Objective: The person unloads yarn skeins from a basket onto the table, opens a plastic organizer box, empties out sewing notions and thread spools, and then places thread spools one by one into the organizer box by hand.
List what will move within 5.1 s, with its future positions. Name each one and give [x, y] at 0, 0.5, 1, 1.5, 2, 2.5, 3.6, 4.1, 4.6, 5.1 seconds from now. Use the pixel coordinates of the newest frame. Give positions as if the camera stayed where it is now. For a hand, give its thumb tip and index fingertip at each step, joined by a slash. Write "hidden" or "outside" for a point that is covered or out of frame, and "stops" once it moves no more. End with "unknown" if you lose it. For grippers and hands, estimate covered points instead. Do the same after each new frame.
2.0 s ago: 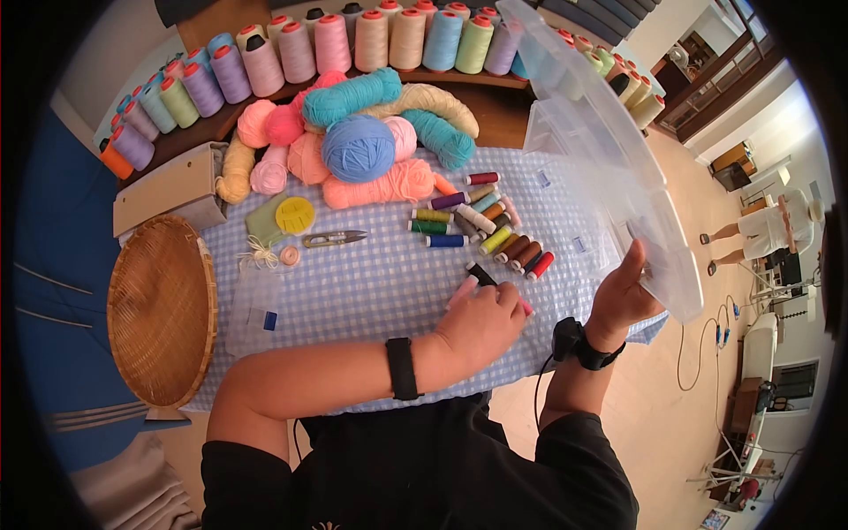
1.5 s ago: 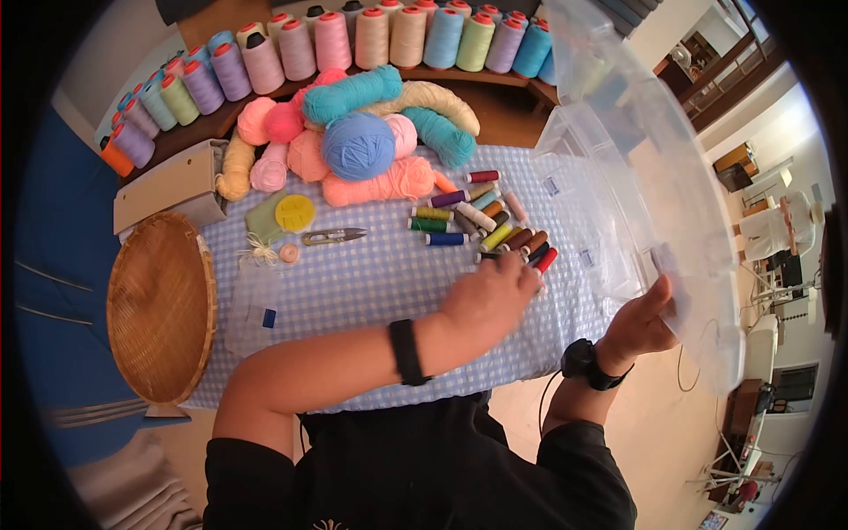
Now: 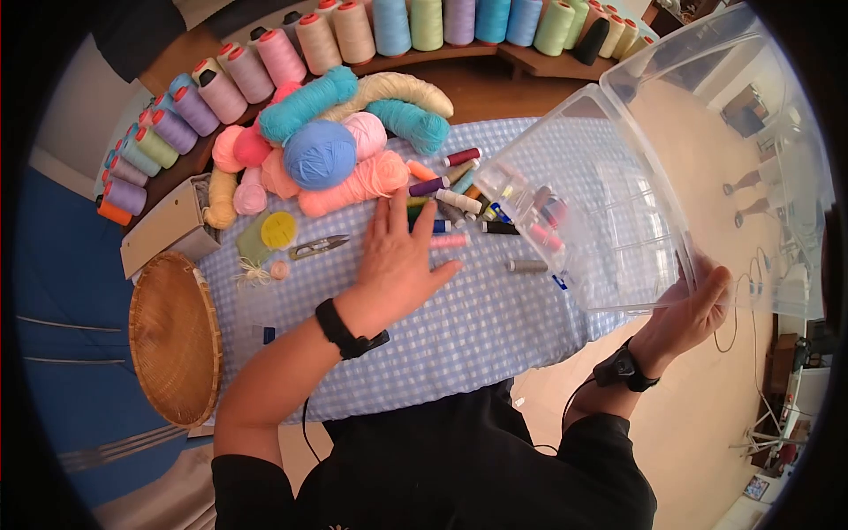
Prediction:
clear plastic organizer box: [643, 196] [642, 183] [546, 184] [355, 260] [328, 241] [320, 242] stops
purple thread spool: [427, 187] [427, 187] [427, 187] [427, 187] [427, 187] hidden [382, 270] hidden hidden hidden
dark blue thread spool: [439, 227] [439, 227] [439, 227] [439, 227] [439, 227] hidden hidden [457, 219] [466, 241] [484, 260]
olive thread spool: [417, 201] [439, 195] [469, 188] stops
left hand: [451, 260]/[430, 202] [518, 249]/[508, 183] [416, 373]/[402, 357] [356, 397]/[363, 384] [351, 373]/[352, 359] [459, 226]/[455, 207] [377, 289]/[363, 263] [403, 270]/[391, 248] [398, 267]/[398, 251] [466, 214]/[474, 202]
right hand: [730, 276]/[695, 256] [721, 271]/[689, 258] [670, 226]/[644, 240] [403, 216]/[404, 234] [482, 220]/[485, 217] [478, 248]/[483, 242] [439, 271]/[434, 257] [478, 236]/[479, 231] [495, 259]/[488, 248] [503, 277]/[503, 266]

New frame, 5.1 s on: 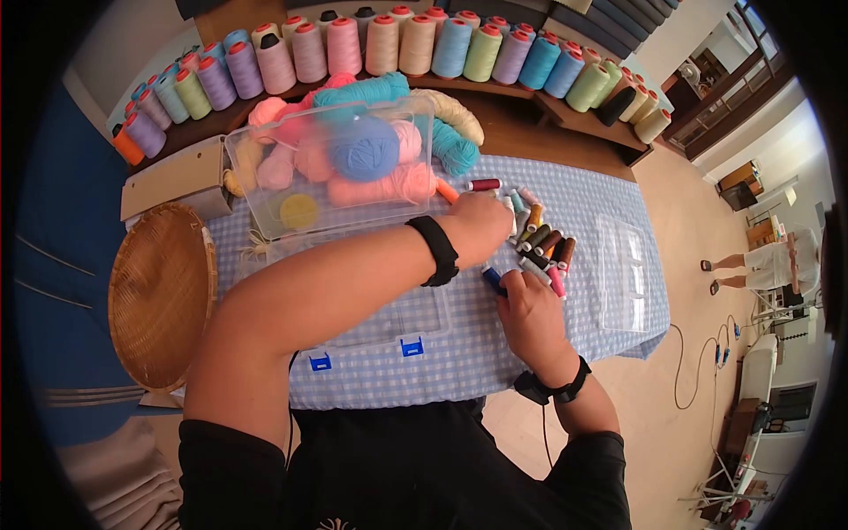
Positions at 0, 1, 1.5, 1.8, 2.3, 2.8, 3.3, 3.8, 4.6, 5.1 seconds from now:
dark blue thread spool: [494, 280] [395, 258] hidden hidden hidden hidden hidden hidden [392, 259] [392, 259]
white thread spool: [510, 212] [510, 212] hidden hidden hidden [376, 244] [350, 246] [360, 259] [364, 265] [364, 265]
orange thread spool: [448, 191] [448, 191] [448, 191] [430, 205] [396, 231] [360, 262] [353, 256] [353, 267] hidden hidden
gray thread spool: hidden hidden hidden hidden hidden hidden hidden hidden [450, 271] [493, 206]
left hand: [481, 236]/[490, 227] [393, 277]/[380, 251] [418, 265]/[412, 243] [468, 220]/[469, 211] [481, 211]/[478, 202] [361, 276]/[356, 251] [353, 264]/[341, 254] [359, 285]/[349, 257] [364, 279]/[351, 255] [434, 243]/[421, 209]
right hand: [505, 298]/[508, 288] [446, 262]/[451, 244] [506, 244]/[509, 223] [518, 228]/[512, 220] [526, 226]/[515, 203] [391, 276]/[383, 259] [375, 245]/[380, 230] [394, 262]/[383, 256] [455, 294]/[443, 251] [484, 236]/[491, 151]

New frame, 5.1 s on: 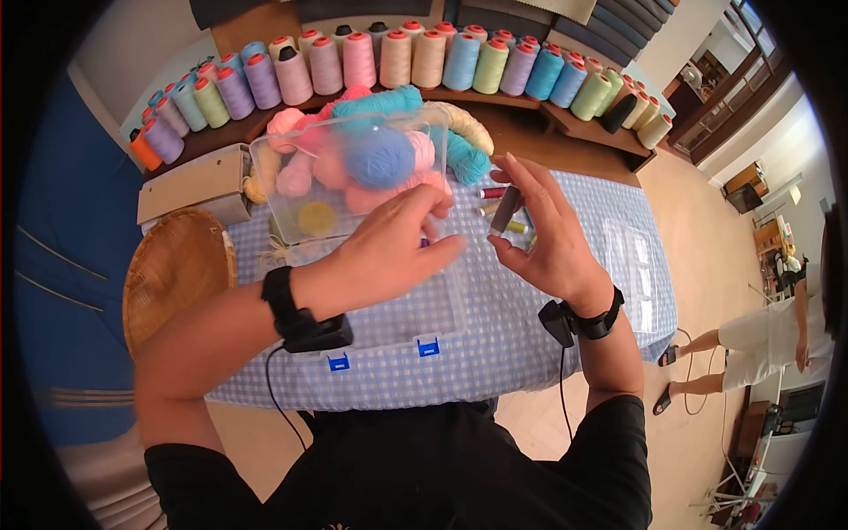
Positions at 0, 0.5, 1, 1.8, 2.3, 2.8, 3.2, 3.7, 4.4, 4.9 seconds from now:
gray thread spool: [505, 209] [477, 210] [486, 224] [481, 222] [458, 274] [465, 238] [456, 257] [361, 265] hidden hidden
left hand: [450, 245]/[438, 213] [474, 222]/[472, 234] [452, 224]/[452, 244] [471, 248]/[461, 250] [462, 246]/[451, 253] [456, 248]/[453, 242] [441, 265]/[440, 257] [358, 283]/[342, 268] [377, 289]/[361, 270] [468, 256]/[466, 248]
right hand: [497, 238]/[502, 157] [480, 239]/[477, 188] [497, 235]/[490, 225] [486, 229]/[485, 219] [481, 263]/[478, 247] [476, 247]/[478, 234] [458, 269]/[457, 252] [479, 231]/[481, 221] [498, 205]/[493, 198] [511, 196]/[508, 195]

